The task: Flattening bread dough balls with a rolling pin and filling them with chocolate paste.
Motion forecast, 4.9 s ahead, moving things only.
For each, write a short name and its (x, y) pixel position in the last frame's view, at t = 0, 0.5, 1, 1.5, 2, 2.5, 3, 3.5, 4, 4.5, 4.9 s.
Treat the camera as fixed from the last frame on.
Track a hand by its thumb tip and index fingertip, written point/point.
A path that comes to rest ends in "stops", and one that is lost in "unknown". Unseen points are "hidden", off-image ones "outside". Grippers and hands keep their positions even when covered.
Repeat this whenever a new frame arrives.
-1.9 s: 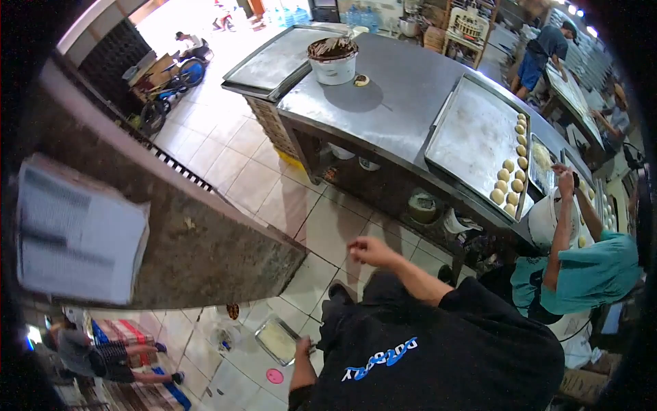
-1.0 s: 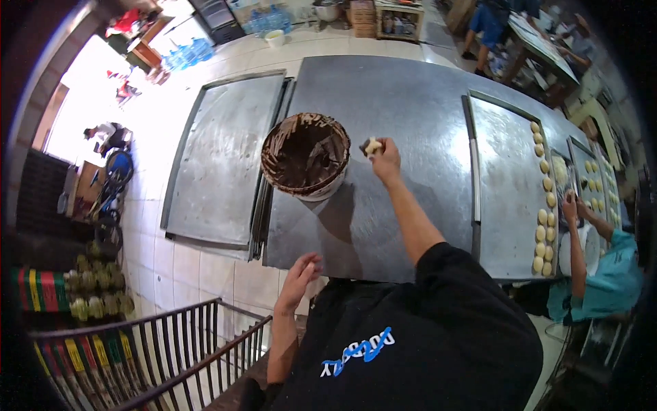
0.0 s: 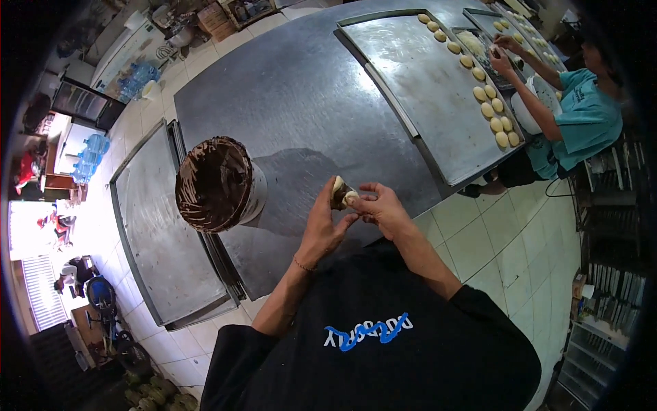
chocolate-filled dough bun: (343, 194) (354, 167) (354, 169) (350, 167) (354, 169) (355, 168) (364, 169) (354, 165) (350, 166) (360, 164) (359, 164)
left hand: (353, 211)/(337, 178) (327, 208)/(290, 171) (339, 227)/(335, 182) (341, 195)/(347, 178) (342, 199)/(348, 182) (351, 207)/(346, 182) (272, 225)/(231, 208) (310, 208)/(282, 185) (325, 227)/(320, 204) (270, 205)/(269, 184) (285, 213)/(244, 202)
right hand: (355, 199)/(357, 192) (369, 190)/(368, 168) (380, 178)/(382, 163) (374, 192)/(368, 163) (371, 193)/(369, 164) (368, 192)/(370, 165) (385, 189)/(386, 162) (379, 185)/(378, 158) (380, 187)/(378, 157) (388, 187)/(388, 159) (390, 185)/(388, 157)

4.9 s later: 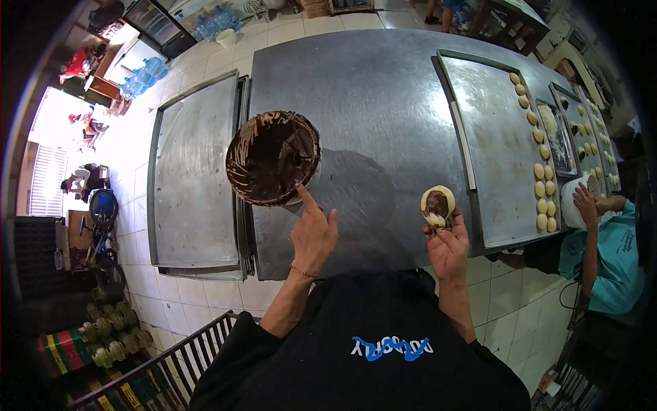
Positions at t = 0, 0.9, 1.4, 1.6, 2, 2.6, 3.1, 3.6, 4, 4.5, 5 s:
chocolate-filled dough bun: (437, 206) (407, 198) (389, 213) (394, 212) (403, 213) (416, 231) (456, 227) (478, 240) (491, 235) (429, 201) (426, 207)
left hand: (333, 213)/(298, 187) (375, 199)/(402, 200) (364, 203)/(377, 201) (396, 228)/(394, 199) (389, 218)/(393, 199) (395, 241)/(364, 162) (286, 184)/(318, 152) (374, 175)/(361, 149) (395, 232)/(395, 207) (418, 206)/(418, 184) (421, 208)/(416, 178)
right hand: (441, 228)/(449, 202) (416, 227)/(422, 192) (409, 228)/(407, 212) (404, 227)/(405, 211) (415, 226)/(416, 206) (416, 242)/(420, 214) (477, 226)/(471, 214) (498, 241)/(493, 233) (505, 237)/(500, 231) (434, 222)/(440, 202) (435, 224)/(439, 216)

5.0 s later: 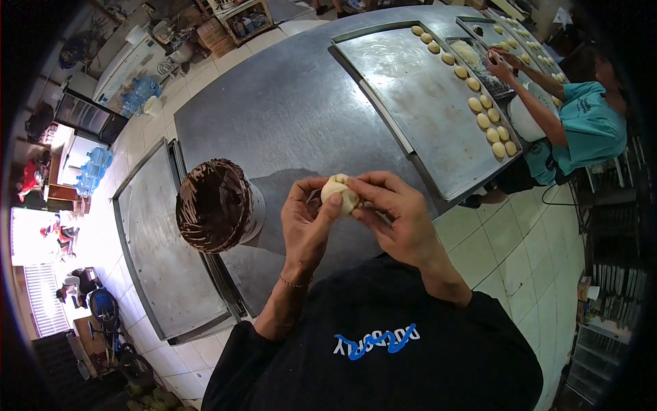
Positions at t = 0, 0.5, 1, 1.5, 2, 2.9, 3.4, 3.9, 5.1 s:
chocolate-filled dough bun: (340, 195) (334, 206) (328, 210) (371, 212) (452, 159) (450, 170) (450, 170) (450, 170) (448, 178)
left hand: (338, 198)/(327, 171) (331, 199)/(327, 186) (328, 202)/(321, 193) (351, 190)/(378, 201) (456, 172)/(451, 155) (359, 194)/(352, 177) (316, 217)/(316, 207) (303, 226)/(304, 217) (445, 168)/(448, 172)
right hand: (358, 206)/(359, 197) (359, 205)/(354, 195) (354, 215)/(349, 203) (384, 220)/(385, 207) (487, 193)/(493, 184) (455, 154)/(465, 140) (412, 162)/(420, 154) (412, 186)/(417, 180) (497, 205)/(494, 202)

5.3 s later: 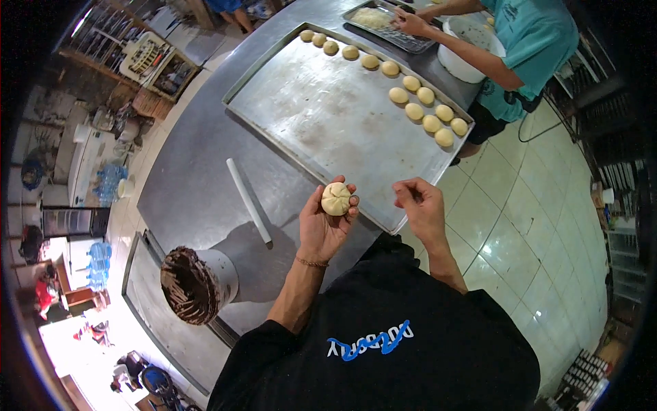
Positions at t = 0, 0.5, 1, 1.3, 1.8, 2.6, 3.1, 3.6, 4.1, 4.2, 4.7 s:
chocolate-filled dough bun: (336, 198) (327, 223) (330, 220) (325, 215) (345, 208) (389, 184) (384, 189) stops
pale dough ball: (431, 123) (431, 123) (431, 123) (431, 123) (431, 123) (431, 123) (431, 123) (342, 210) (251, 298) (251, 307) (253, 305)
pale dough ball: (443, 138) (443, 138) (443, 138) (443, 138) (443, 138) (443, 138) (443, 138) (438, 127) (433, 116) (378, 139) (309, 257)
left hand: (320, 186)/(343, 178) (306, 204)/(335, 198) (313, 198)/(337, 192) (312, 214)/(323, 195) (323, 191)/(348, 182) (397, 193)/(386, 169) (370, 192)/(365, 159) (435, 141)/(439, 129) (258, 295)/(250, 283) (253, 306)/(244, 298) (254, 306)/(245, 298)
right hand: (397, 191)/(395, 186) (339, 216)/(332, 205) (347, 210)/(348, 207) (344, 217)/(339, 208) (358, 205)/(357, 199) (431, 198)/(435, 184) (399, 185)/(400, 157) (432, 149)/(445, 132) (421, 121)/(429, 114) (372, 149)/(377, 135) (311, 263)/(309, 248)

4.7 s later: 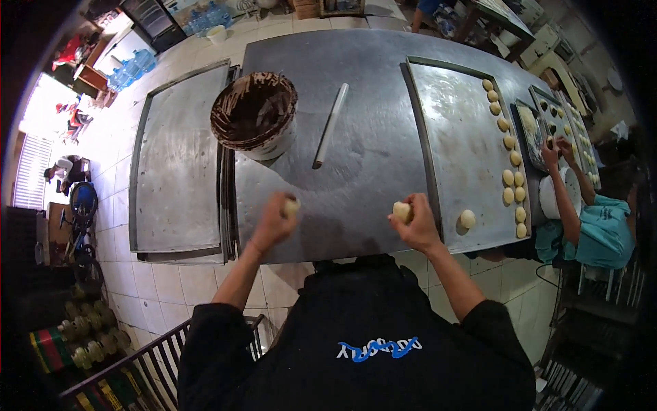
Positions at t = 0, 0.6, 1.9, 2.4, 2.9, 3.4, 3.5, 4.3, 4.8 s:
white rolling pin: (331, 124) (331, 124) (363, 192) (359, 180) (359, 148) (386, 158) (441, 175) (437, 148) (377, 175)
pale dough ball: (289, 208) (342, 212) (340, 204) (340, 204) (340, 195) (340, 131) stops
pale dough ball: (401, 212) (362, 194) (373, 200) (373, 200) (366, 192) (405, 154) stops
pale dough ball: (508, 178) (508, 178) (508, 178) (508, 178) (508, 178) (508, 178) (508, 178) (349, 207) (343, 203)
pale dough ball: (508, 195) (508, 195) (508, 195) (508, 195) (508, 195) (508, 195) (508, 195) (409, 191) (374, 208)
left hand: (291, 209)/(290, 196) (343, 215)/(336, 205) (334, 209)/(332, 185) (334, 158)/(319, 140) (333, 190)/(322, 183) (353, 149)/(355, 139) (390, 150)/(392, 142) (356, 213)/(349, 197) (344, 201)/(329, 175)
right hand: (391, 218)/(400, 206) (357, 206)/(361, 192) (391, 201)/(390, 184) (382, 158)/(396, 136) (374, 193)/(381, 182) (403, 198)/(406, 191) (437, 212)/(438, 208) (416, 191)/(420, 186) (384, 205)/(389, 198)

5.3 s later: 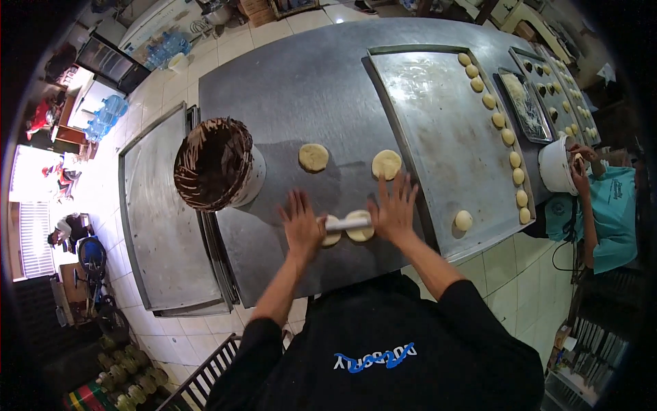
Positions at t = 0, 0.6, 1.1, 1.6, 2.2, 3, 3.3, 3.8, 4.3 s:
white rolling pin: (347, 223) (338, 187) (305, 166) (510, 192) (520, 167) (338, 237) (329, 207) (322, 172) (319, 154)
pale dough ball: (330, 231) (330, 231) (291, 183) stops
pale dough ball: (359, 226) (356, 222) (310, 157) stops
pale dough ball: (521, 198) (521, 198) (521, 198) (521, 198) (394, 233) (314, 236) (314, 236) (315, 234) (282, 132)
pale dough ball: (525, 216) (525, 216) (525, 216) (519, 217) (518, 199) (352, 220) (352, 220) (349, 215) (352, 172)
left hand: (320, 207)/(299, 188) (310, 235)/(295, 224) (302, 200)/(300, 187) (493, 198)/(496, 194) (395, 241)/(391, 222) (317, 236)/(298, 218) (298, 193)/(279, 174) (315, 229)/(300, 220) (285, 155)/(283, 141)
right hand: (369, 198)/(382, 171) (363, 225)/(367, 211) (351, 196)/(350, 188) (519, 226)/(522, 212) (512, 201)/(521, 198) (358, 219)/(360, 189) (344, 170)/(356, 141) (353, 210)/(361, 193) (346, 204)/(353, 196)

